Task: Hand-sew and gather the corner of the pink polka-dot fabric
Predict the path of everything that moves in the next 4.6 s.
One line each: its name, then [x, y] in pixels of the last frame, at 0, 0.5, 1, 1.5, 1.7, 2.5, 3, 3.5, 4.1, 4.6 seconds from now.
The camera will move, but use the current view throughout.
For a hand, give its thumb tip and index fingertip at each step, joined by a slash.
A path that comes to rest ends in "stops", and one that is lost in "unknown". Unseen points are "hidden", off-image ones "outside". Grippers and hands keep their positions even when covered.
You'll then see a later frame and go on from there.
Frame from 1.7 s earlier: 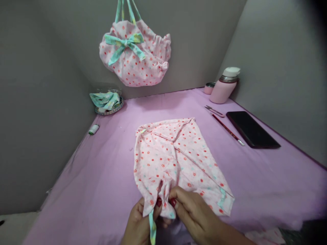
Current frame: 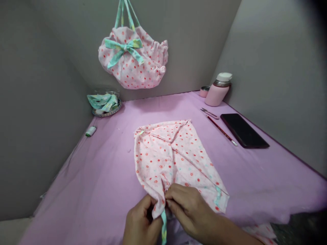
left hand: [159, 215]/[163, 214] [159, 216]/[166, 213] [163, 207]/[168, 211] [158, 203]/[157, 194] [155, 203]/[158, 193] [162, 214]/[165, 200] [164, 207]/[166, 209] [166, 208]/[166, 206] [151, 205]/[152, 202] [140, 197]/[141, 199]
right hand: [169, 203]/[164, 210] [172, 204]/[167, 215] [167, 191]/[166, 203] [168, 192]/[166, 200] [166, 196]/[165, 203] [167, 201]/[169, 210] [170, 194]/[170, 206] [170, 184]/[171, 192] [182, 169]/[176, 163] [214, 184]/[219, 174]

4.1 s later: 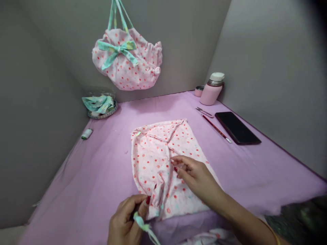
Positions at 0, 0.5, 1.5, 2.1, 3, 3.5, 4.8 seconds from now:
left hand: [149, 205]/[150, 202] [137, 197]/[139, 200] [150, 221]/[154, 226] [136, 225]/[139, 228] unknown
right hand: [179, 168]/[172, 162] [210, 181]/[214, 170] [226, 172]/[220, 164] [224, 173]/[222, 163] [150, 218]/[145, 228] [150, 219]/[145, 230] [154, 213]/[147, 226]

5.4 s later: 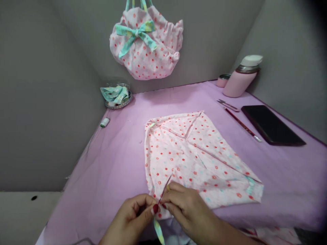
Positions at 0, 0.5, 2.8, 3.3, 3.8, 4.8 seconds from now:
left hand: [160, 205]/[160, 216] [161, 198]/[161, 200] [147, 202]/[145, 204] [153, 204]/[148, 183] [148, 201]/[144, 181] [148, 202]/[143, 176]
right hand: [166, 203]/[160, 210] [168, 200]/[167, 211] [171, 202]/[169, 211] [198, 181]/[191, 182] [202, 160]/[204, 163] [245, 177]/[251, 181]

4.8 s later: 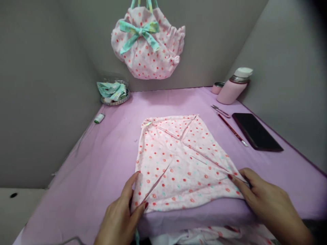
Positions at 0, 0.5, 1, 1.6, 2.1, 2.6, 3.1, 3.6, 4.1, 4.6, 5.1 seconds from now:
left hand: [141, 200]/[137, 175] [140, 200]/[146, 180] [139, 204]/[149, 190] [150, 212]/[149, 202] [149, 216]/[149, 220] [148, 216]/[153, 221] [153, 222]/[155, 221] [152, 214]/[154, 217] [158, 212]/[153, 221] [158, 208]/[158, 217] [157, 214]/[161, 218]
right hand: [233, 178]/[238, 182] [234, 172]/[232, 169] [202, 162]/[201, 161] [198, 164]/[194, 162] [164, 204]/[165, 215] [158, 214]/[159, 219] [162, 216]/[164, 224] [175, 200]/[165, 203] [173, 205]/[173, 215] [175, 205]/[170, 213] [170, 207]/[167, 214]

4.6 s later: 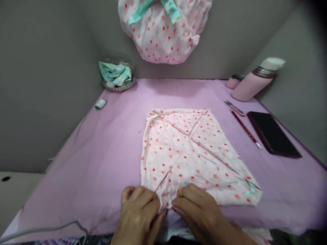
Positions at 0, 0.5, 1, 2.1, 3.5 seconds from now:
left hand: [161, 205]/[161, 215] [161, 213]/[165, 217] [159, 209]/[163, 214] [160, 203]/[163, 211] [158, 205]/[160, 215]
right hand: [182, 205]/[174, 212] [176, 208]/[170, 213] [178, 210]/[169, 213] [178, 207]/[166, 203] [182, 208]/[182, 223]

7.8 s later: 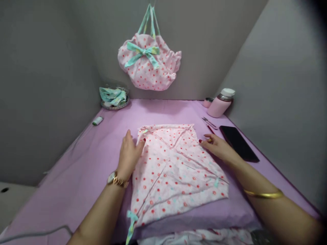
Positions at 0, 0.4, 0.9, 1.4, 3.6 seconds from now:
pink polka-dot fabric with mint strap: [175, 170] [167, 152] [165, 155] [164, 155] [161, 146]
left hand: [144, 142]/[134, 132] [131, 134]/[130, 125] [151, 214]/[157, 190] [155, 194]/[157, 173] [129, 150]/[130, 140]

